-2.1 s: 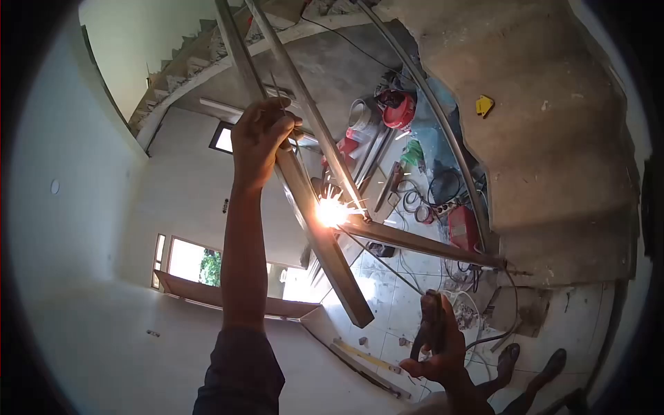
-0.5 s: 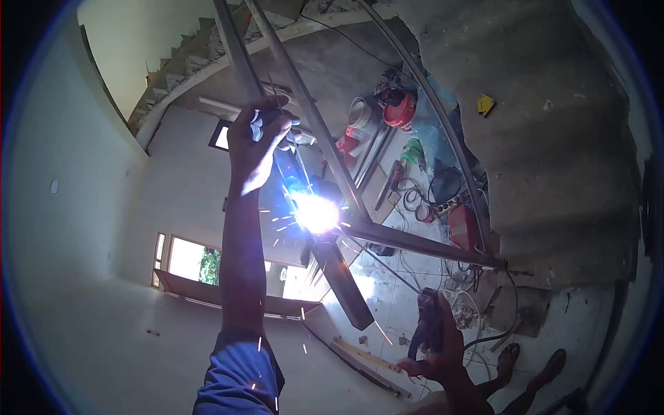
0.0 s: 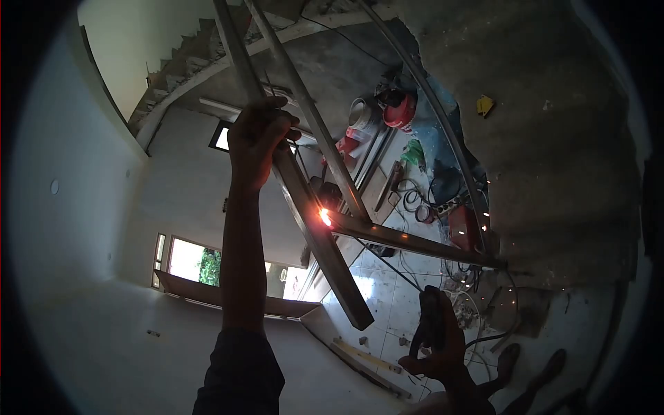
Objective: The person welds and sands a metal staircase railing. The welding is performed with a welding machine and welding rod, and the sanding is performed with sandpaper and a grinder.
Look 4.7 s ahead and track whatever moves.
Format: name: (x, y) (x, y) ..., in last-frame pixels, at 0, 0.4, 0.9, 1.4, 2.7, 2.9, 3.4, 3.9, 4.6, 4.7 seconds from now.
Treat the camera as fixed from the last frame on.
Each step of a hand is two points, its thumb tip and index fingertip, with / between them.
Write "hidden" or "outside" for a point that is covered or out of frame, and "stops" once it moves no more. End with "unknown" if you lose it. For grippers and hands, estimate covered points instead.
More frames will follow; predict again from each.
black electrode holder with welding rod: (432, 317) (432, 317) (430, 317) (439, 315) (429, 309) (407, 329) (431, 315) (427, 315) (434, 316) (428, 315)
left hand: (284, 120)/(283, 102) (280, 119)/(279, 102) (284, 121)/(280, 103) (283, 120)/(279, 103) (283, 119)/(280, 102) (283, 117)/(279, 101) (283, 119)/(280, 104) (269, 122)/(272, 110) (262, 118)/(266, 107) (262, 118)/(264, 106)
right hand: (398, 369)/(443, 296) (398, 367)/(439, 295) (395, 365)/(441, 294) (398, 362)/(449, 287) (400, 357)/(437, 291) (386, 356)/(422, 309) (395, 361)/(436, 293) (393, 361)/(433, 293) (398, 354)/(432, 290) (393, 357)/(430, 289)

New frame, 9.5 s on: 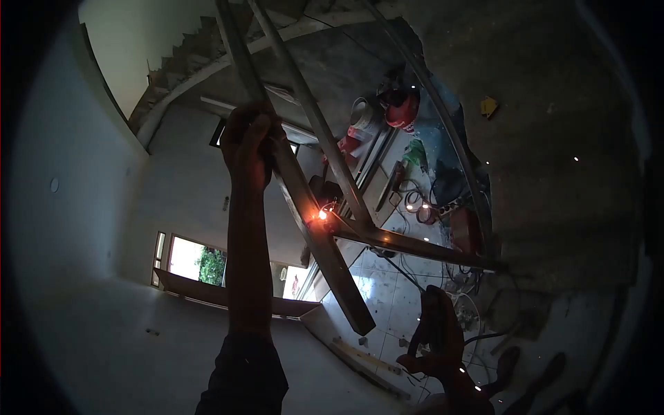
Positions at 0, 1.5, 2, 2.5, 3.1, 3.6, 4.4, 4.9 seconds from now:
black electrode holder with welding rod: (432, 317) (426, 316) (424, 314) (425, 313) (431, 314) (422, 312) stops
right hand: (392, 364)/(443, 291) (393, 363)/(427, 292) (390, 362)/(433, 288) (393, 362)/(430, 291) (389, 361)/(439, 288) (389, 361)/(431, 289) stops

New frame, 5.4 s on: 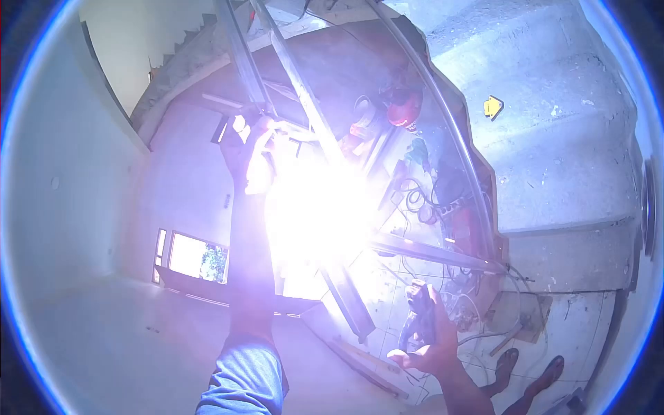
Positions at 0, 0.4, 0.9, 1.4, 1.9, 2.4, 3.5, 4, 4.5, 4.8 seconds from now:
black electrode holder with welding rod: (420, 312) (423, 312) (419, 311) (419, 310) (419, 310) (418, 310) hidden hidden (499, 190) (446, 191)
thin spare welding rod: (274, 131) (272, 128) (277, 131) (275, 126) (274, 122) (275, 124) hidden outside (340, 373) (377, 297)
left hand: (267, 121)/(265, 108) (256, 116)/(257, 103) (239, 118)/(240, 108) (240, 116)/(240, 108) (236, 119)/(240, 110) (238, 116)/(238, 111) (194, 277)/(200, 268) outside (336, 365)/(338, 361) (383, 293)/(386, 289)

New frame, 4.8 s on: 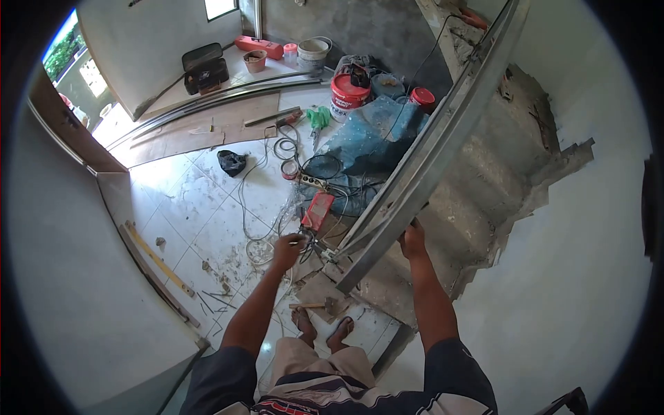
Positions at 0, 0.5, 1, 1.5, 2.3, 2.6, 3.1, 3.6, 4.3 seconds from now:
black electrode holder with welding rod: (413, 220) (382, 195) (249, 177) (191, 140) (328, 165) (375, 156) (423, 169) stops
left hand: (304, 242)/(303, 238) (374, 219)/(369, 219) (266, 190)/(270, 194) (197, 156)/(194, 156) (220, 131)/(221, 133) (238, 116)/(238, 120) (255, 105)/(257, 107) (272, 106)/(268, 109) (265, 119)/(260, 121)
right hand: (404, 216)/(402, 211) (387, 202)/(386, 196) (383, 320)/(386, 321) (234, 190)/(247, 185) (316, 150)/(316, 160) (365, 141)/(364, 151) (411, 150)/(416, 159) (281, 154)/(283, 164) (282, 156)/(283, 162)

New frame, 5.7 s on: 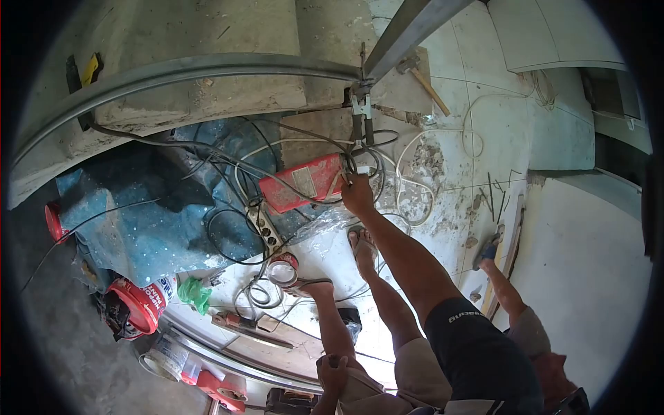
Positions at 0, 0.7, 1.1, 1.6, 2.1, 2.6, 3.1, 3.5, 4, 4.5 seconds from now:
left hand: (345, 362)/(336, 358) (349, 360)/(340, 359) (343, 362)/(334, 360) (335, 362)/(327, 361) (308, 367)/(304, 366) (286, 375)/(292, 372) (301, 398)/(304, 394) (372, 413)/(367, 410) outside outside/(454, 413)
right hand: (343, 182)/(346, 177) (335, 169)/(339, 165) (315, 206)/(320, 185) (270, 214)/(272, 210) (275, 262)/(271, 249) (341, 348)/(346, 334) (373, 397)/(382, 380) (540, 319)/(541, 311) (514, 358)/(516, 346) (504, 373)/(507, 365)

